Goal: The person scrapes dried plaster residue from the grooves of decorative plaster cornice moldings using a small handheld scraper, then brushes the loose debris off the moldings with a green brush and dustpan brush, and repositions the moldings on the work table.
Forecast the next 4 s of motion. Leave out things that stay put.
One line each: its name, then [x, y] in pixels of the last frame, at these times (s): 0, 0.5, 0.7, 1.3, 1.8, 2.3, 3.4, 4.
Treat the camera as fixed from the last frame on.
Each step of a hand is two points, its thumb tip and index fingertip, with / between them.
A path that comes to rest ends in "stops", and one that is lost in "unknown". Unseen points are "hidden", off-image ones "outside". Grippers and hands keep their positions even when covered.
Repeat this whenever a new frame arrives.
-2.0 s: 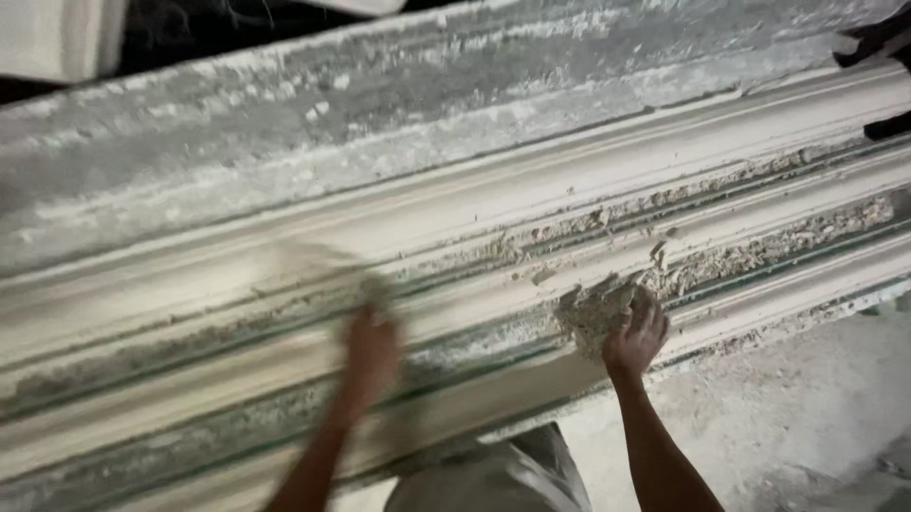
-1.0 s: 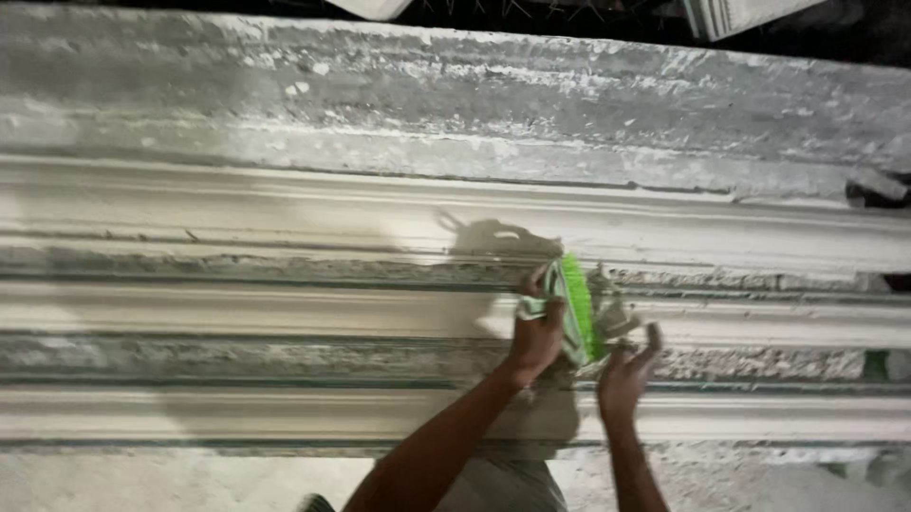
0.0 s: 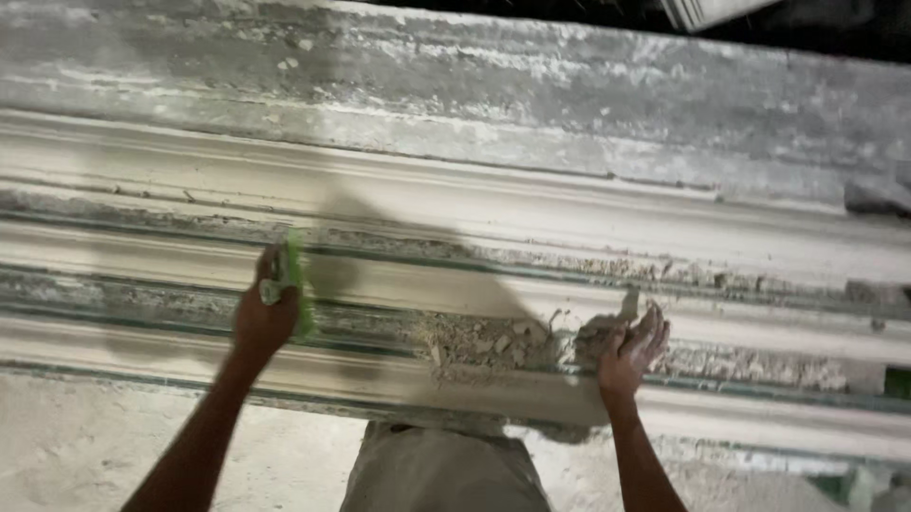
green scrub brush: [293, 284] [513, 309] [356, 309] [500, 378] [510, 418] [437, 396] [364, 329] [574, 356]
left hand: [316, 279]/[291, 232] [496, 318]/[518, 268] [345, 332]/[378, 292] [473, 361]/[510, 344] [478, 388]/[509, 415] [451, 419]/[458, 422] [345, 338]/[359, 302] [545, 384]/[544, 344]
right hand: [618, 329]/[650, 310] [612, 398]/[644, 388] [563, 439]/[589, 432] [459, 449]/[459, 443] [452, 463]/[474, 463] [453, 488]/[455, 476] [474, 449]/[464, 446] [602, 423]/[600, 413]

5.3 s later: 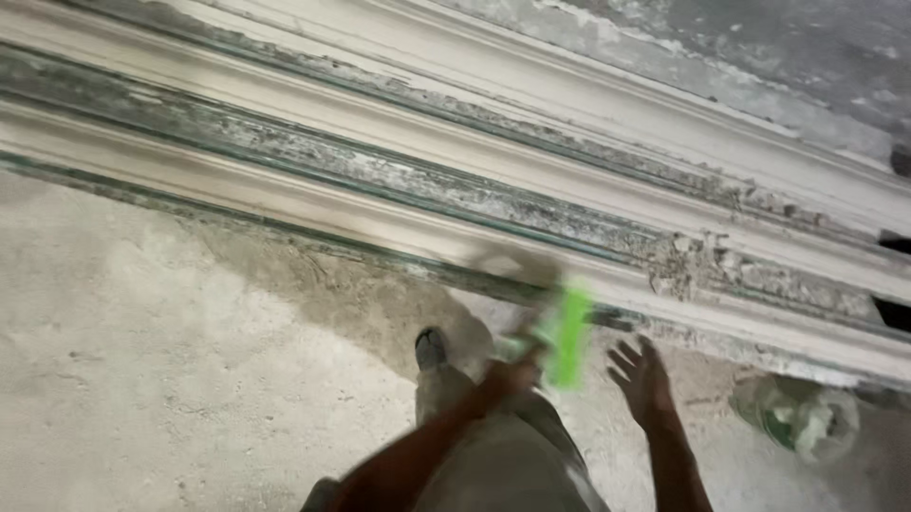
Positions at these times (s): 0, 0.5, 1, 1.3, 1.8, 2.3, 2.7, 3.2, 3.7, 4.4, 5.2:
green scrub brush: [564, 336] [477, 306] [498, 312] [820, 401] [612, 295] [475, 239] [695, 289] [673, 260] [463, 213] [642, 210] [786, 279]
left hand: [519, 341]/[520, 309] [476, 327]/[469, 301] [507, 328]/[495, 305] [789, 402]/[800, 377] [604, 300]/[600, 279] [488, 231]/[481, 213] [670, 294]/[677, 279] [674, 288]/[673, 271] [471, 224]/[450, 212] [657, 214]/[632, 198] [781, 265]/[769, 241]
right hand: [650, 349]/[631, 334] [670, 378]/[642, 363] [734, 386]/[703, 371] [792, 382]/[765, 371] [730, 370]/[704, 363] [743, 362]/[741, 363] [740, 324]/[748, 307] [723, 329]/[746, 315] [708, 297]/[737, 278] [736, 294]/[757, 278] [753, 323]/[790, 310]

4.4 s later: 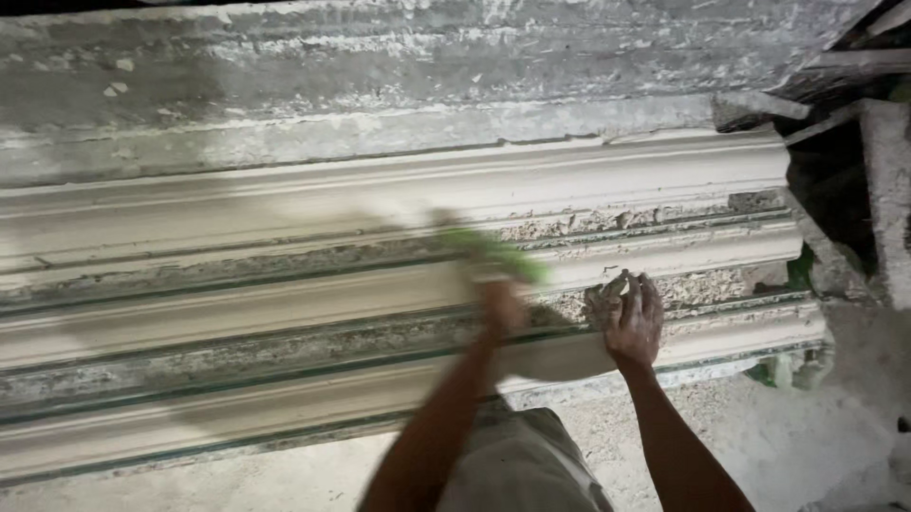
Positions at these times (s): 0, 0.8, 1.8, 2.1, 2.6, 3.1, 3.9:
green scrub brush: [491, 256] [662, 264] [671, 234] [731, 262] [625, 249] [572, 320] [609, 337]
left hand: [503, 258]/[481, 245] [652, 252]/[635, 230] [684, 229]/[678, 189] [759, 230]/[746, 188] [610, 258]/[607, 243] [581, 317]/[571, 312] [598, 338]/[644, 320]
right hand: [615, 300]/[631, 276] [648, 318]/[677, 294] [703, 304]/[718, 289] [719, 305]/[731, 291] [722, 307]/[732, 290] [651, 360]/[667, 347] [599, 400]/[610, 385]

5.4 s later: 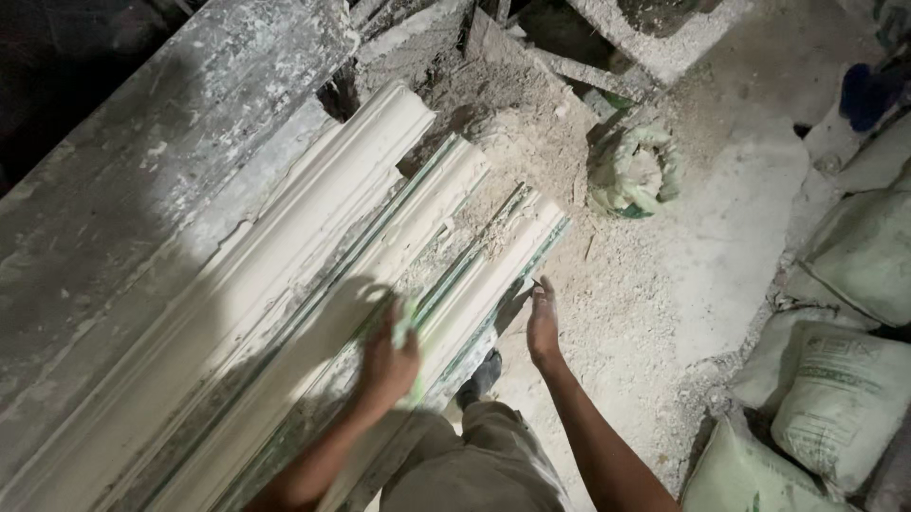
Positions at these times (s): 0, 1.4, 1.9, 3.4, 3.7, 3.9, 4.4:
green scrub brush: [406, 341] [562, 262] [590, 233] [548, 136] [294, 351] [362, 324] [370, 283]
left hand: [416, 327]/[398, 286] [547, 260]/[556, 255] [556, 262]/[592, 217] [539, 174]/[537, 133] [314, 380]/[298, 360] [377, 337]/[359, 315] [400, 328]/[388, 310]
right hand: [539, 290]/[542, 277] [583, 271]/[560, 264] [586, 270]/[558, 262] [546, 258]/[552, 253] [533, 252]/[551, 238] [549, 249]/[558, 246] [497, 235]/[521, 206]

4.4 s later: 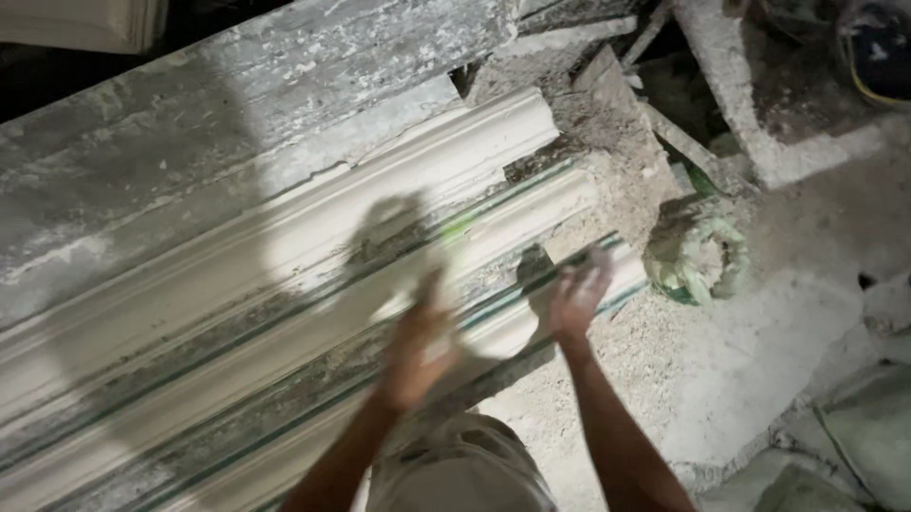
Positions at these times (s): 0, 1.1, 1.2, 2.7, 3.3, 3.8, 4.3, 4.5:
green scrub brush: [450, 270] [637, 167] [658, 180] outside outside outside outside outside
left hand: [458, 323]/[462, 303] [645, 180]/[638, 130] [641, 192]/[636, 143] outside outside outside outside outside
right hand: [571, 269]/[603, 251] [548, 289]/[563, 270] [551, 288]/[564, 270] outside outside outside outside outside

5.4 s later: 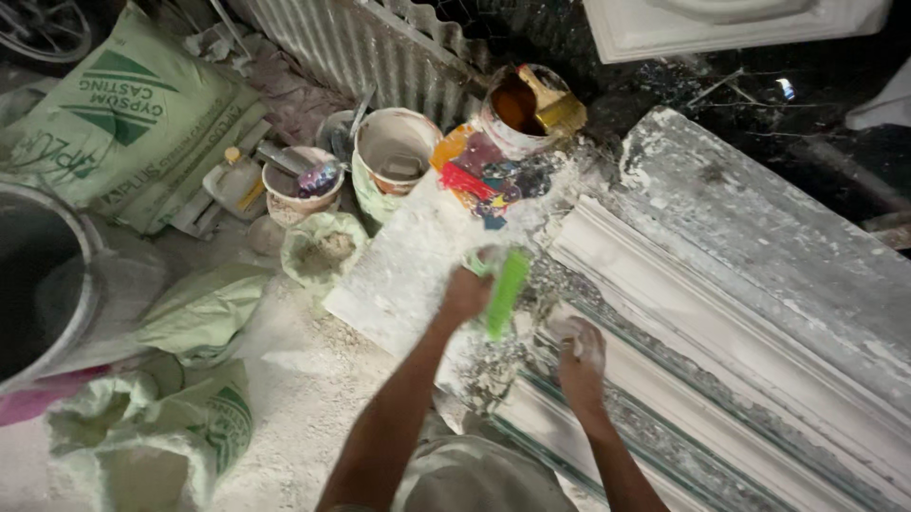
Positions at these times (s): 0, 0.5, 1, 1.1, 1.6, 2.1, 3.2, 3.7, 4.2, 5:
green scrub brush: [503, 292] [463, 309] [474, 369] [429, 339] [551, 312] [524, 319] [402, 313] [495, 324] [458, 289] [471, 328]
left hand: [490, 270]/[493, 238] [449, 286]/[450, 254] [463, 351]/[466, 325] [417, 326]/[421, 305] [535, 294]/[542, 266] [513, 299]/[520, 269] [388, 300]/[386, 270] [481, 319]/[475, 304] [450, 285]/[449, 270] [468, 309]/[473, 294]
right hand: [572, 340]/[572, 322] [549, 342]/[550, 320] [547, 345]/[549, 327] [562, 354]/[564, 337] [591, 373]/[598, 356] [594, 361]/[600, 345] [558, 346]/[557, 332] [564, 366]/[563, 346] [567, 370]/[565, 355] [534, 339]/[548, 324]

